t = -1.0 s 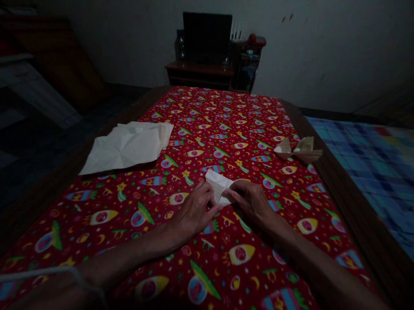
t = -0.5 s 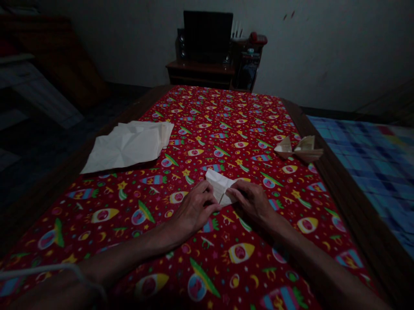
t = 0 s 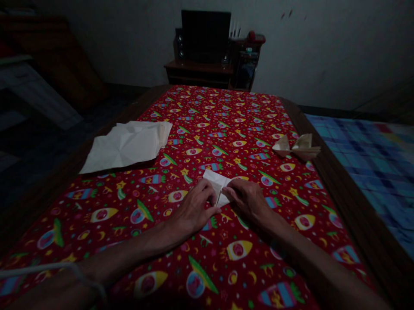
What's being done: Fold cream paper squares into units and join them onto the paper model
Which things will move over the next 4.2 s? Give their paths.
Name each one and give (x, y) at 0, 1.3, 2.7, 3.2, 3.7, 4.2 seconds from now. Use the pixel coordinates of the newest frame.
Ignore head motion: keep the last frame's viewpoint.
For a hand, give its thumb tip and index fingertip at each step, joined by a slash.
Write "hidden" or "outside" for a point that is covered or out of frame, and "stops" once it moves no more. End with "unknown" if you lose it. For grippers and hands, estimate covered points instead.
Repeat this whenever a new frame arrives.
left hand: (220, 210)/(214, 205) (217, 221)/(225, 205) (207, 225)/(222, 210) (214, 184)/(220, 174) (215, 185)/(221, 173) (214, 184)/(218, 175)
right hand: (226, 189)/(229, 195) (227, 187)/(231, 190) (235, 218)/(229, 201) (230, 197)/(235, 197) (235, 192)/(240, 187) (237, 192)/(238, 193)

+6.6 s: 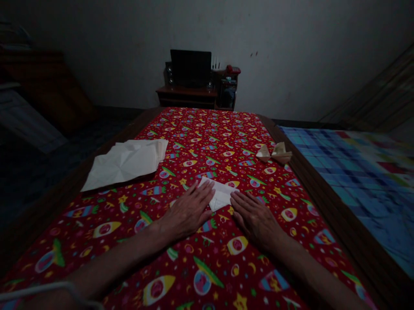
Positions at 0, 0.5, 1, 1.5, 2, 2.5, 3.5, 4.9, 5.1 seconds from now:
small folded cream paper: (219, 194) (220, 191) (219, 191) (233, 186) (224, 191) (221, 197) (222, 200) stops
left hand: (209, 211)/(214, 193) (228, 216)/(226, 195) (213, 211)/(220, 200) (222, 193)/(224, 195) (216, 190)/(213, 185) (215, 191)/(214, 185) (204, 196)/(208, 195) (214, 216)/(218, 197) (216, 216)/(221, 197)
right hand: (237, 214)/(228, 202) (243, 209)/(235, 203) (246, 209)/(238, 205) (248, 202)/(242, 194) (233, 192)/(236, 196) (233, 193)/(236, 195) (243, 207)/(233, 197) (229, 219)/(228, 198) (227, 219)/(224, 199)

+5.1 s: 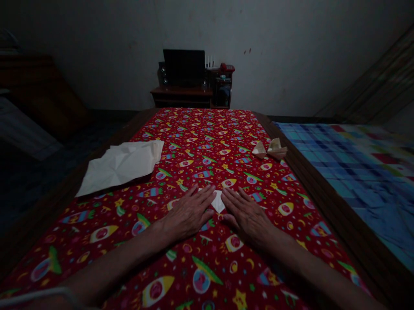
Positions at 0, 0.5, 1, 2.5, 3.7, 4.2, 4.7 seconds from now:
small folded cream paper: (218, 201) (216, 199) (217, 190) (216, 202) (223, 211) stops
left hand: (213, 213)/(218, 195) (203, 201)/(209, 193) (196, 180)/(205, 176) (209, 198)/(214, 200) (219, 200)/(210, 209) (218, 201)/(215, 209) (217, 198)/(217, 201)
right hand: (225, 216)/(221, 197) (223, 197)/(224, 194) (227, 190)/(228, 190) (221, 201)/(220, 198) (222, 199)/(228, 204) (222, 201)/(227, 204) (222, 205)/(227, 205)

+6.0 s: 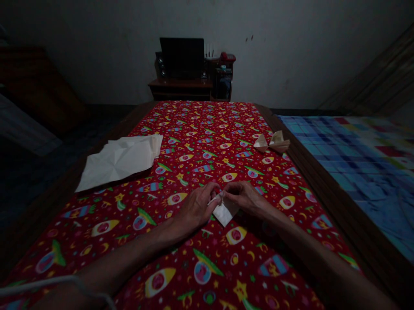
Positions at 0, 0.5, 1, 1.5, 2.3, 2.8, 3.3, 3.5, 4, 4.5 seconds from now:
small folded cream paper: (224, 208) (223, 202) (221, 194) (218, 195) (207, 197) (207, 196) (207, 197) (207, 197) (210, 199) (211, 199)
left hand: (219, 200)/(220, 191) (217, 200)/(220, 187) (224, 213)/(223, 196) (213, 207)/(223, 199) (192, 202)/(207, 193) (202, 206)/(204, 199) (196, 196)/(193, 200) (196, 197)/(192, 200) (208, 213)/(212, 192) (207, 216)/(212, 194)
right hand: (223, 194)/(225, 200) (225, 191)/(232, 199) (232, 185)/(233, 189) (229, 195)/(233, 202) (218, 202)/(214, 197) (220, 197)/(217, 198) (218, 191)/(220, 196) (218, 190)/(221, 195) stops

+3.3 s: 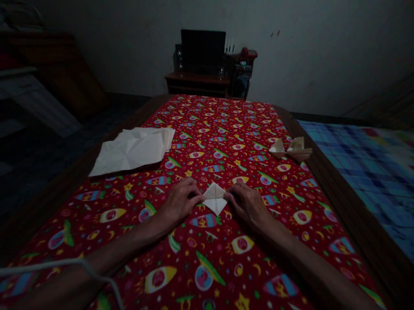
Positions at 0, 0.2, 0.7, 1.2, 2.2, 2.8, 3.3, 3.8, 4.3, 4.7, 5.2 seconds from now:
small folded cream paper: (215, 198) (214, 198) (218, 201) (218, 201) (214, 199) (214, 197) (223, 191) (218, 196) stops
left hand: (203, 196)/(200, 200) (203, 197)/(199, 199) (214, 216)/(221, 194) (213, 219)/(221, 197) (198, 214)/(205, 196) (204, 197)/(214, 192) (219, 184)/(223, 174) (215, 190)/(221, 192) (215, 200)/(214, 201) (215, 197)/(215, 199) (213, 209)/(213, 206)
right hand: (227, 194)/(228, 199) (226, 193)/(230, 198) (227, 193)/(229, 197) (227, 192)/(231, 198) (231, 213)/(221, 199) (224, 216)/(218, 205) (229, 185)/(228, 202) (231, 202)/(228, 205) (230, 209)/(223, 206) (228, 213)/(226, 203) (222, 214)/(216, 210)

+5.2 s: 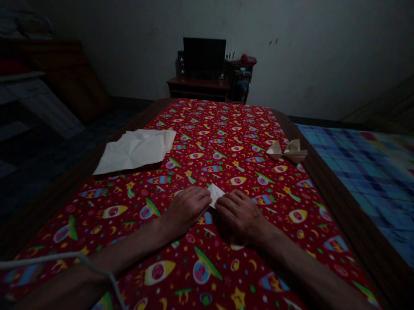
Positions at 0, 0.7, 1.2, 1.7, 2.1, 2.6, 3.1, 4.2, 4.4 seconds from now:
left hand: (211, 207)/(212, 204) (204, 194)/(202, 199) (203, 193)/(199, 197) (204, 210)/(217, 200) (207, 215)/(217, 201) (193, 211)/(203, 197) (210, 219)/(220, 202) (207, 195)/(205, 193) (213, 195)/(208, 196)
right hand: (220, 212)/(215, 208) (224, 199)/(226, 206) (225, 197)/(230, 204) (224, 197)/(228, 202) (220, 220)/(212, 199) (233, 222)/(222, 205) (237, 224)/(223, 206) (225, 209)/(219, 205) (225, 200)/(225, 199)

